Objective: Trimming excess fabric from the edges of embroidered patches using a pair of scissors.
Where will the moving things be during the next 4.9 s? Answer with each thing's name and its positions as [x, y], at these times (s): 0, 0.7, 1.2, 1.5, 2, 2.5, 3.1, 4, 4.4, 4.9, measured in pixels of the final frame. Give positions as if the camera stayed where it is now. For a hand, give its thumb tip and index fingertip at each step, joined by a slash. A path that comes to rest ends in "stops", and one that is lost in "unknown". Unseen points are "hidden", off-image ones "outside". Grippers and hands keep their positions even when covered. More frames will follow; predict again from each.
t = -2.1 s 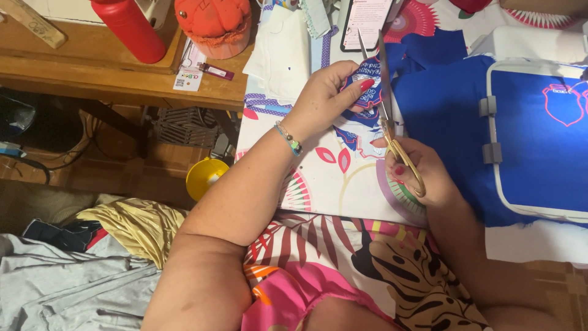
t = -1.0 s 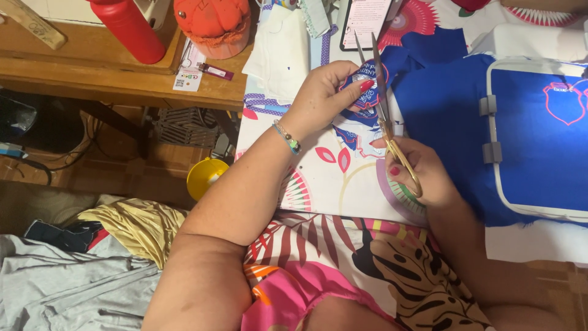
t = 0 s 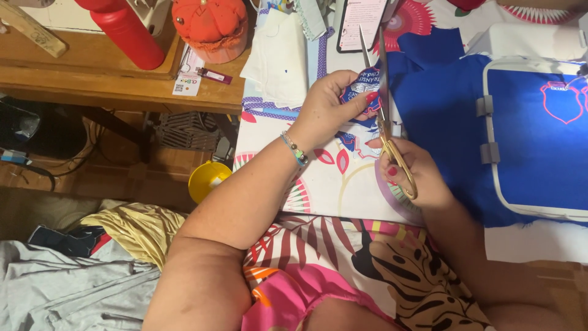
blue embroidered shield patch: [364, 90] [367, 90] [367, 91] [366, 91] [364, 100] [367, 104] [358, 104] [356, 108] [351, 108] [345, 101]
left hand: [373, 96]/[376, 90] [376, 97]/[378, 87] [376, 96]/[377, 85] [376, 94]/[377, 84] [364, 87]/[370, 88] [369, 92]/[377, 92] [365, 95]/[370, 93] [364, 101]/[369, 98] [362, 106]/[367, 102] [349, 90]/[355, 91]

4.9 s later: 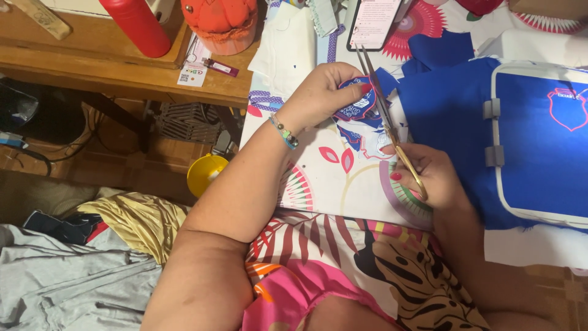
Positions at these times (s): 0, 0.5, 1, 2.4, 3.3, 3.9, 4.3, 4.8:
gold-handled scissors: [390, 131] [390, 130] [389, 131] [395, 132] [396, 131] [436, 113] [441, 118] [432, 115]
blue embroidered shield patch: [356, 99] [362, 109] [357, 106] [374, 117] [377, 121] [384, 131] [390, 152] [389, 137]
left hand: [361, 88]/[367, 89] [371, 103]/[376, 105] [361, 96]/[367, 99] [377, 105]/[386, 109] [385, 106]/[395, 110] [390, 133]/[392, 118] [393, 169]/[401, 149] [389, 126]/[387, 130]
right hand: [390, 178]/[389, 154] [393, 173]/[389, 149] [391, 179]/[390, 154] [389, 170]/[387, 161] [385, 168]/[385, 148] [405, 150]/[411, 127] [403, 145]/[416, 125] [397, 151]/[410, 126]

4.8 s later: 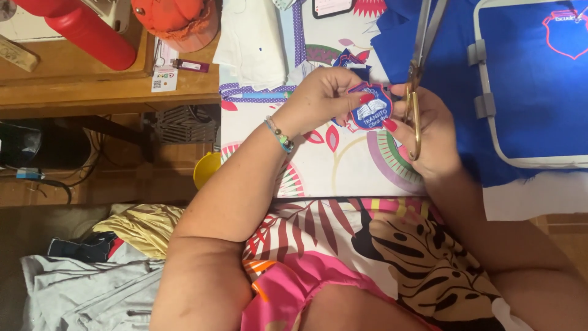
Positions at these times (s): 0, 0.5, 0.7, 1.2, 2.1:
gold-handled scissors: [414, 74] [425, 68] [425, 67] [423, 67] [418, 68]
left hand: [366, 97]/[365, 101] [367, 112]/[369, 108] [361, 108]/[364, 106] [365, 115]/[371, 109] [362, 116]/[357, 119]

